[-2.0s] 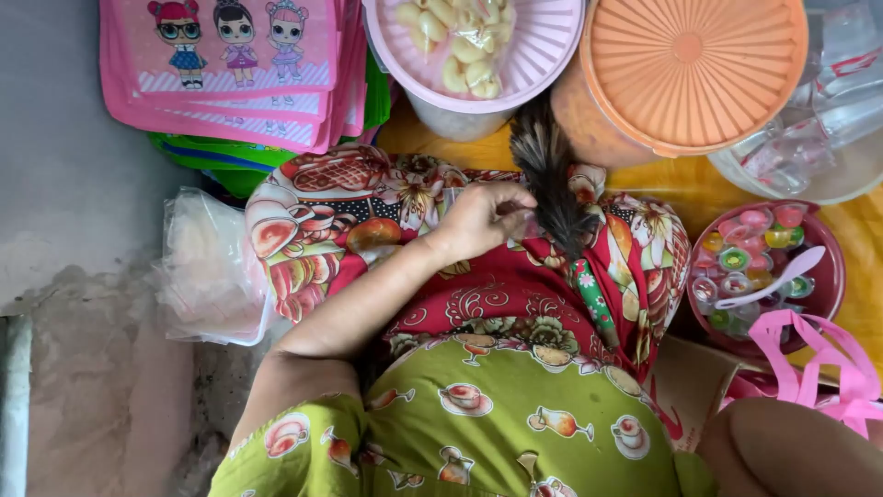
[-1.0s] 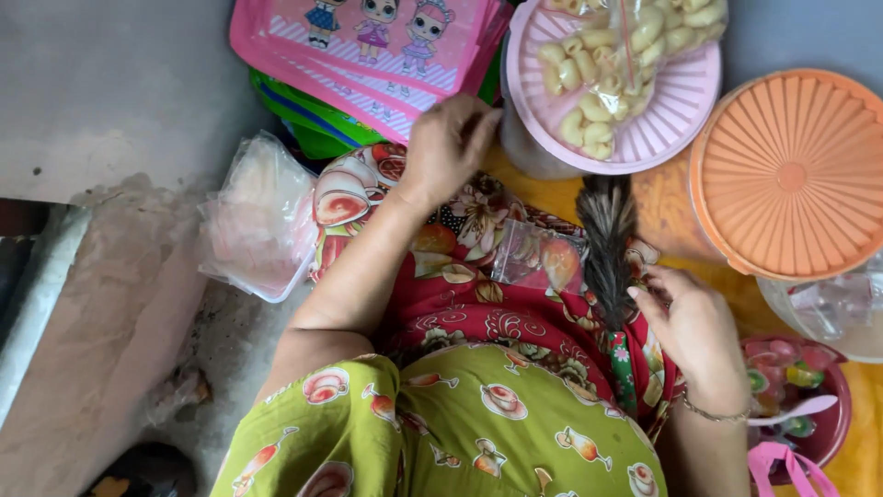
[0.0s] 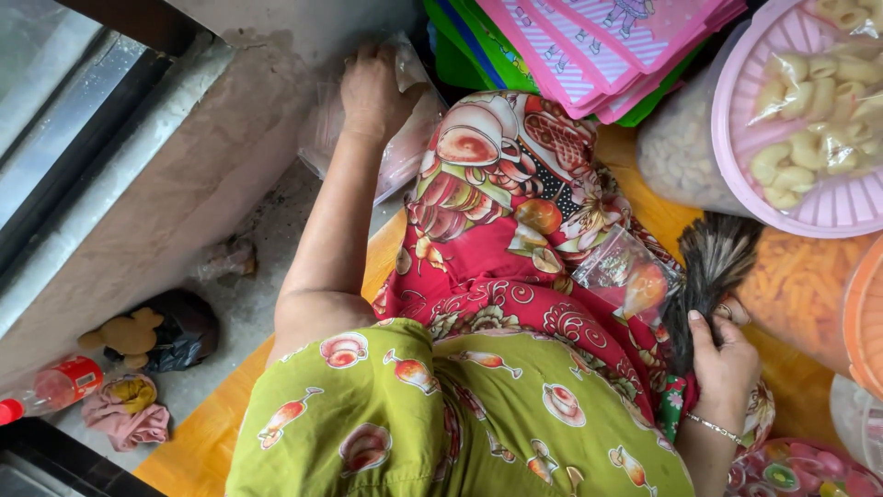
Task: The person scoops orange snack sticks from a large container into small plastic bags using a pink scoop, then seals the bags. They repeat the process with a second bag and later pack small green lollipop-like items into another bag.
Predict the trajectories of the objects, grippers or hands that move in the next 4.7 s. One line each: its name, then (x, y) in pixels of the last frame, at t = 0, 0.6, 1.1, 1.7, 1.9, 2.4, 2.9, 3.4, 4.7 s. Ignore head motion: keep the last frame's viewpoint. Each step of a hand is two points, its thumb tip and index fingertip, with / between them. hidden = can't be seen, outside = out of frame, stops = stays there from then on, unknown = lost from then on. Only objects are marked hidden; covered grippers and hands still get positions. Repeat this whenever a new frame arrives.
clear pack of plastic bags: (362, 131) (368, 126) (382, 125) (382, 121) (383, 122) (386, 128) (388, 121) (385, 73) (410, 46)
left hand: (427, 87)/(391, 56) (404, 69)/(389, 27) (374, 63)/(374, 72) (371, 58)/(363, 21) (370, 68)/(377, 71) (383, 74)/(372, 78) (380, 36)/(355, 48) outside/(318, 37) (421, 8)/(365, 14)
right hand: (695, 315)/(706, 317) (698, 316)/(709, 318) (697, 317)/(710, 319) (696, 316)/(713, 319) (696, 316)/(710, 318) (697, 318)/(709, 318) (699, 317)/(710, 317) (701, 322)/(716, 320) (816, 294)/(808, 276)

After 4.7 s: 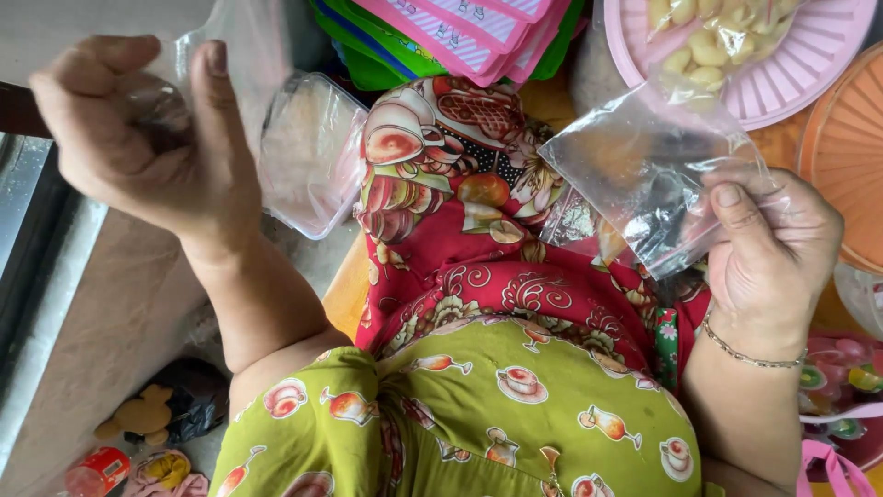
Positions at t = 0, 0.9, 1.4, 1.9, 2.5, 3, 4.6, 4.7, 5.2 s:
small clear zip bag: (660, 173) (630, 270) (694, 267) (701, 261) (713, 248) (652, 242) (638, 247) stops
clear pack of plastic bags: (235, 76) (309, 154) stops
round orange ribbed lid: (848, 159) (848, 159) (848, 159) (848, 159) (848, 159) outside outside outside outside
left hand: (218, 40)/(169, 61) (606, 292)/(638, 202) (733, 263)/(737, 251) (734, 282)/(701, 247) (683, 290)/(756, 180) (653, 268)/(693, 209) (639, 266)/(675, 219) (635, 266)/(671, 223) (633, 265)/(661, 225)
right hand: (722, 192)/(714, 177) (644, 261)/(647, 255) (744, 255)/(762, 266) (764, 264)/(780, 268) (723, 238)/(733, 240) (841, 274)/outside outside outside outside

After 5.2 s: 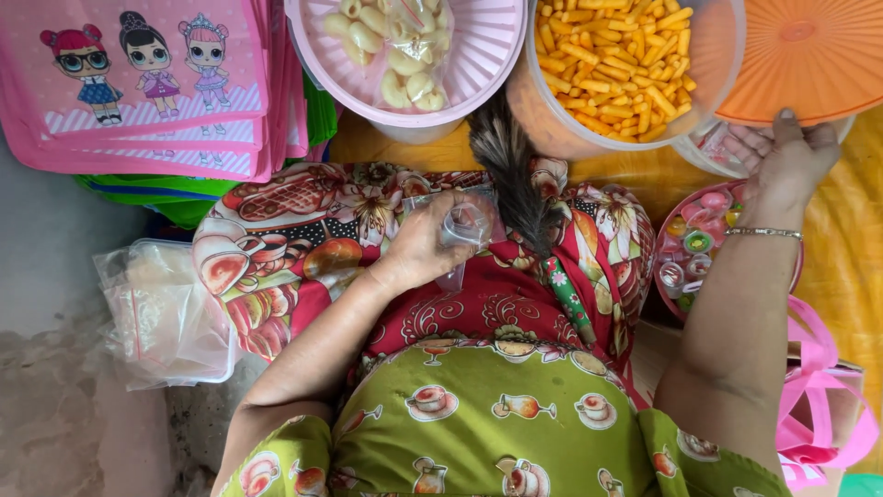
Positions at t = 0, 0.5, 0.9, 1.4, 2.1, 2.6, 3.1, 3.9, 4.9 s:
small clear zip bag: (461, 232) (454, 233) (456, 233) (456, 225) (472, 220) (479, 226) (482, 228) (488, 219) (672, 26)
round orange ribbed lid: (797, 34) (793, 77) stops
pink plastic scoop: (709, 265) (709, 265) (724, 275) (851, 232) (707, 6) (695, 55) (689, 74) (658, 82) outside
left hand: (471, 248)/(472, 203) (465, 247)/(462, 202) (462, 245)/(465, 199) (466, 234)/(467, 186) (495, 234)/(483, 175) (498, 238)/(495, 186) (498, 243)/(497, 191) (512, 237)/(496, 170) (683, 48)/outside
right hand: (787, 108)/(791, 117) (725, 170)/(717, 181) (748, 243)/(764, 252) (830, 235)/(836, 235) (702, 26)/(694, 3) (688, 69)/(688, 57) (686, 79)/(678, 78) (622, 81)/(614, 78) outside

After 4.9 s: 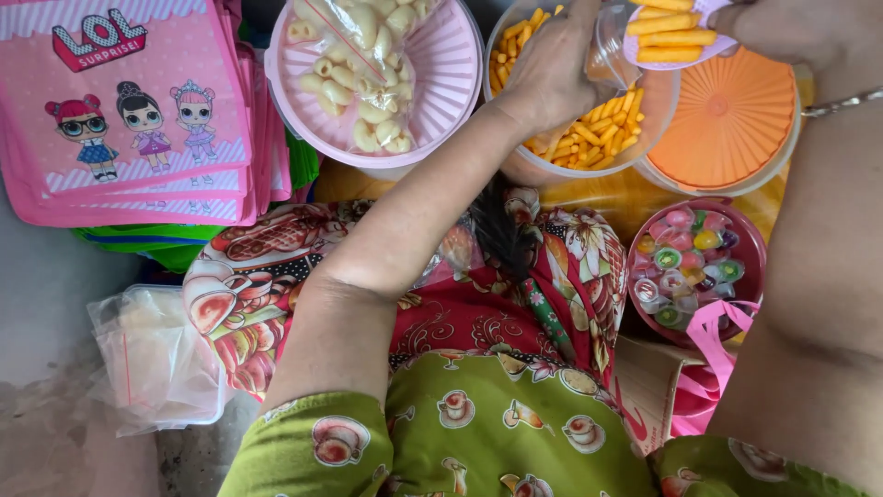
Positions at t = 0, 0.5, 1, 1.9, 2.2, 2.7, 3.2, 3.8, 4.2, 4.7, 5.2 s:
small clear zip bag: (604, 69) (598, 78) (590, 86) (604, 73) (585, 78) (566, 85) (570, 99) (573, 100) (581, 100) (594, 98) (591, 74)
pink plastic scoop: (704, 30) (675, 25) (636, 17) (645, 24) (675, 18) (678, 86) (644, 115) (636, 114) (642, 129) (634, 121) (625, 113)
left hand: (618, 87)/(607, 9) (626, 76)/(604, 13) (608, 68)/(603, 28) (630, 77)/(602, 14) (608, 75)/(580, 23) (586, 89)/(546, 49) (581, 103)/(550, 73) (586, 98)/(559, 79) (597, 97)/(577, 81) (604, 105)/(596, 91) (602, 91)/(587, 39)

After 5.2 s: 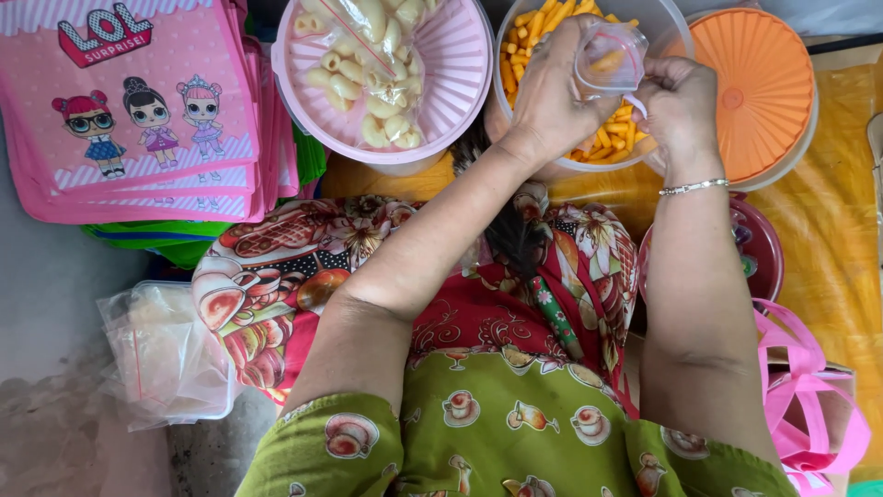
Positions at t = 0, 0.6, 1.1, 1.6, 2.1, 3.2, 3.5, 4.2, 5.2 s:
small clear zip bag: (607, 69) (629, 63) (575, 55) (576, 79) (581, 85) (618, 63) (619, 64) (621, 80) (606, 159)
pink plastic scoop: (640, 108) (692, 26) (685, 63) (644, 109) (636, 118) (718, 30) (707, 45) (689, 34) (686, 167)
left hand: (618, 87)/(603, 33) (631, 85)/(609, 41) (599, 57)/(566, 22) (586, 89)/(557, 59) (594, 97)/(575, 74) (619, 89)/(593, 42) (626, 90)/(601, 34) (640, 92)/outside (583, 214)/(604, 174)
right hand: (637, 86)/(628, 73) (716, 31)/(712, 28) (696, 57)/(703, 44) (637, 117)/(638, 102) (622, 108)/(610, 114) (723, 35)/(711, 20) (705, 44)/outside (682, 52)/(689, 70) (677, 158)/(682, 180)

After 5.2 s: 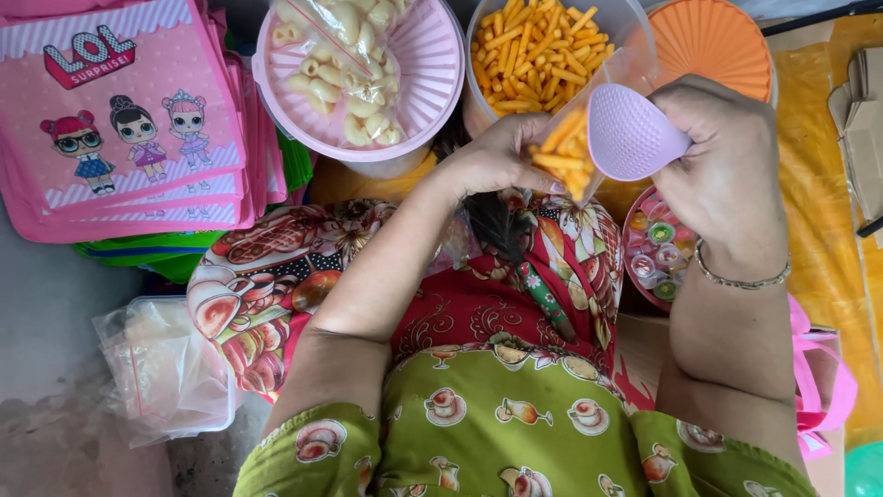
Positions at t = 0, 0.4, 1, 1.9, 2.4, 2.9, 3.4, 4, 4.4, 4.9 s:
small clear zip bag: (577, 138) (577, 144) (491, 122) (496, 159) (505, 164) (512, 164) (547, 169) (549, 181) (546, 179) (546, 169)
pink plastic scoop: (648, 135) (638, 151) (649, 113) (564, 131) (587, 111) (616, 100) (646, 54) (606, 76) (585, 97) (565, 102)
left hand: (562, 194)/(578, 155) (575, 206)/(573, 114) (512, 153)/(490, 93) (508, 180)/(483, 139) (516, 187)/(498, 143) (514, 184)/(501, 137) (524, 176)/(528, 159) (529, 192)/(532, 169) (540, 192)/(532, 165) (538, 190)/(533, 146)
right hand: (640, 129)/(645, 147) (628, 148)/(622, 144) (655, 132)/(652, 102) (560, 133)/(555, 129) (572, 109)/(579, 108) (608, 102)/(596, 75) (635, 65)/(641, 37) (590, 75)/(581, 75) (575, 103)/(573, 109) (567, 102)/(561, 91)

